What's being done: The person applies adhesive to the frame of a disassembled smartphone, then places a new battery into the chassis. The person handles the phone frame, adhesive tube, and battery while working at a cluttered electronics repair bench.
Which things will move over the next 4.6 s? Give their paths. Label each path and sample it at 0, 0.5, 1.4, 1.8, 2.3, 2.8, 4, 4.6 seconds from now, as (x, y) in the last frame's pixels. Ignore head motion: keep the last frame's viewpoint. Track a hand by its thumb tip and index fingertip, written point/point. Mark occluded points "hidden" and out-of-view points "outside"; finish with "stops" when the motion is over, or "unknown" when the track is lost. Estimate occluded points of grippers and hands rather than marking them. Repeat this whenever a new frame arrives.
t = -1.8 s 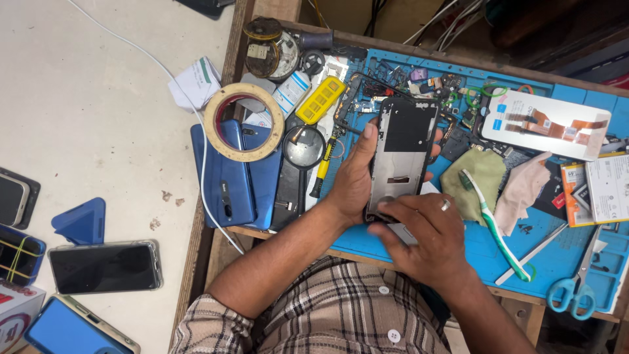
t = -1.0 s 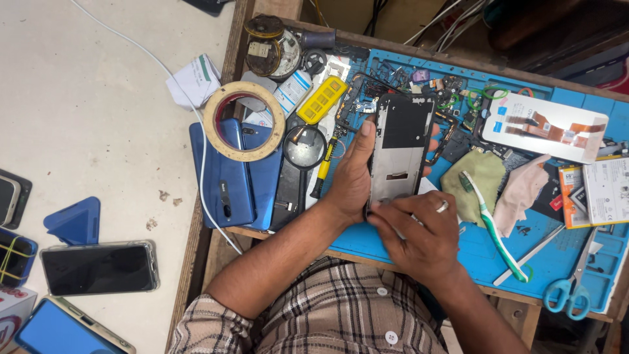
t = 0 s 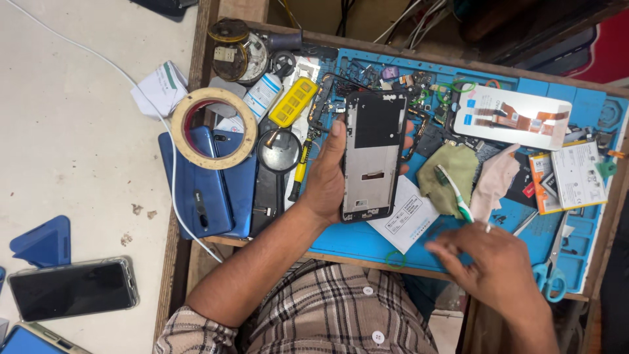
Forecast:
black and silver phone frame: (374, 155) (382, 161) (371, 150) (374, 153) (377, 152) (380, 156) (390, 155) (376, 167)
left hand: (335, 120)/(393, 113) (350, 135)/(387, 123) (330, 114)/(388, 110) (337, 118)/(388, 112) (346, 124)/(378, 116) (341, 125)/(387, 114) (351, 121)/(406, 107) (335, 131)/(391, 123)
right hand: (434, 243)/(440, 237) (400, 180)/(404, 171) (400, 179)/(405, 166) (397, 177)/(397, 166) (395, 186)/(396, 181) (410, 233)/(412, 231) (410, 220)/(424, 209) (385, 184)/(411, 164)

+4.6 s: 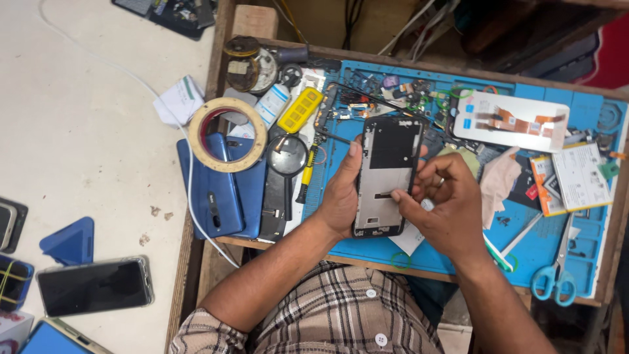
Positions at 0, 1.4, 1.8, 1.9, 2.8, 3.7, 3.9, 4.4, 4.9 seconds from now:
black and silver phone frame: (387, 177) hidden (379, 172) (348, 174) (369, 204) (371, 205) (372, 199) (386, 168) (387, 149)
white and blue adhesive tube: (270, 106) (270, 106) (270, 106) (270, 106) (270, 106) (317, 88) (354, 61) (499, 119) (444, 155)
left hand: (349, 142)/(403, 135) (280, 193)/(306, 187) (304, 163)/(328, 159) (318, 154)/(342, 151) (346, 164)/(388, 164) (355, 164)/(393, 169) (346, 167)/(388, 163) (359, 145)/(404, 135) (355, 126)/(402, 112)
right hand: (396, 194)/(422, 176) outside outside outside (310, 106)/(311, 80) (322, 120)/(304, 87) (350, 100)/(331, 65) (458, 165)/(479, 138) (430, 188)/(442, 170)

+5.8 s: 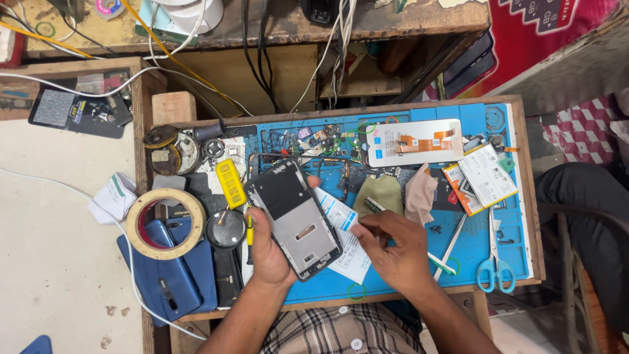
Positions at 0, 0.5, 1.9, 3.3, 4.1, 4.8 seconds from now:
black and silver phone frame: (294, 219) (297, 219) (315, 228) (315, 216) (312, 226) (313, 224)
white and blue adhesive tube: (336, 211) (339, 211) (357, 220) (383, 212) (356, 229) (342, 232)
left hand: (247, 209)/(295, 174) (250, 206)/(298, 175) (279, 225)/(329, 186) (267, 187)/(318, 173) (255, 194)/(317, 175) (259, 198)/(300, 177)
right hand: (355, 230)/(361, 225) (366, 234)/(364, 224) (364, 235)/(368, 233) (395, 214)/(373, 182) (366, 240)/(353, 203) (345, 239)/(344, 200)

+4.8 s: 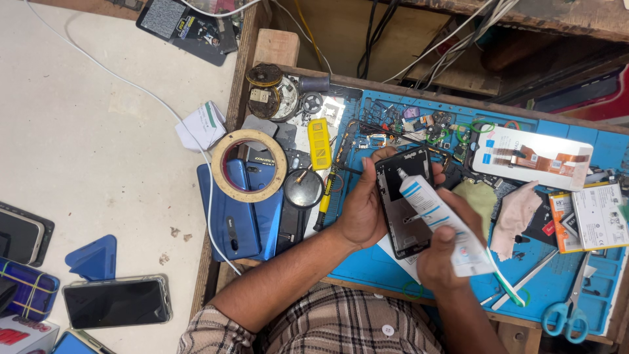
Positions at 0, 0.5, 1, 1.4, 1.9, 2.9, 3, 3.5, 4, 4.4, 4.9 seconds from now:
white and blue adhesive tube: (442, 221) (432, 218) (433, 216) (431, 216) (431, 217) (427, 217) (425, 218) (424, 219) (426, 218) (434, 214) (438, 217)
left hand: (361, 159)/(406, 151) (361, 162)/(409, 160) (365, 164)/(411, 157) (365, 163)/(411, 158) (365, 164)/(410, 162) stops
right hand: (446, 229)/(448, 188) (436, 225)/(433, 184) (436, 223)/(434, 184) (436, 221)/(438, 188) (436, 221)/(436, 187) (432, 217)/(432, 189) (428, 219)/(430, 190) (426, 220)/(425, 191) (428, 218)/(427, 193) (438, 220)/(429, 191) (442, 217)/(433, 193)

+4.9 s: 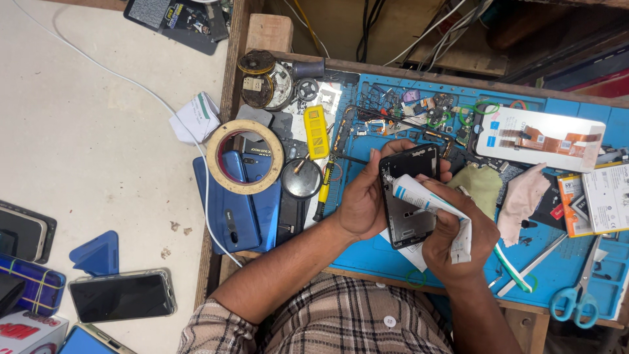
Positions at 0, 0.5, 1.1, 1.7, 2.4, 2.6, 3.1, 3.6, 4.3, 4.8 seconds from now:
black and silver phone frame: (412, 196) (410, 193) (406, 186) (397, 177) (385, 164) (389, 170) (392, 169) (390, 168) (388, 167) (386, 164)
white and blue adhesive tube: (437, 206) (435, 208) (431, 213) (426, 216) (471, 228) (493, 232) (431, 230) (429, 225) stops
left hand: (368, 150)/(412, 151) (365, 147)/(409, 148) (358, 143)/(405, 142) (348, 133)/(394, 129) (329, 119)/(396, 116) (329, 119)/(406, 121) (338, 121)/(404, 121) (337, 125)/(389, 117) (336, 122)/(391, 115) (332, 122)/(386, 113)
right hand: (442, 206)/(432, 181) (440, 206)/(432, 184) (438, 211)/(431, 191) (431, 213)/(424, 194) (486, 222)/(455, 202) (493, 232)/(469, 206) (419, 221)/(416, 199) (418, 219)/(414, 197) (419, 220)/(415, 201) (419, 221)/(416, 206)

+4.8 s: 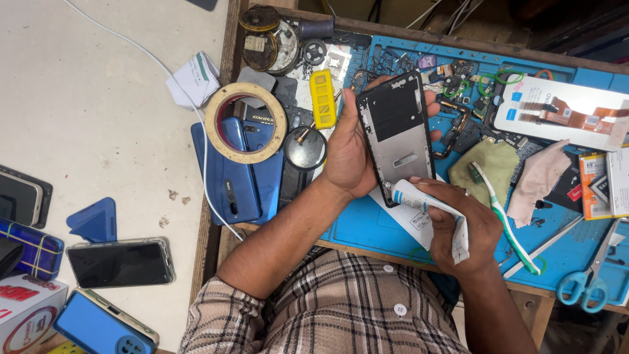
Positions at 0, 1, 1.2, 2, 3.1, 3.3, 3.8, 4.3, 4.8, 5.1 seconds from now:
white and blue adhesive tube: (435, 206) (430, 216) (475, 241) (443, 227) (438, 223) stops
right hand: (430, 199)/(427, 184) (425, 211)/(423, 197) (466, 231)/(446, 207) (429, 213)/(428, 196) (420, 211)/(422, 195) stops

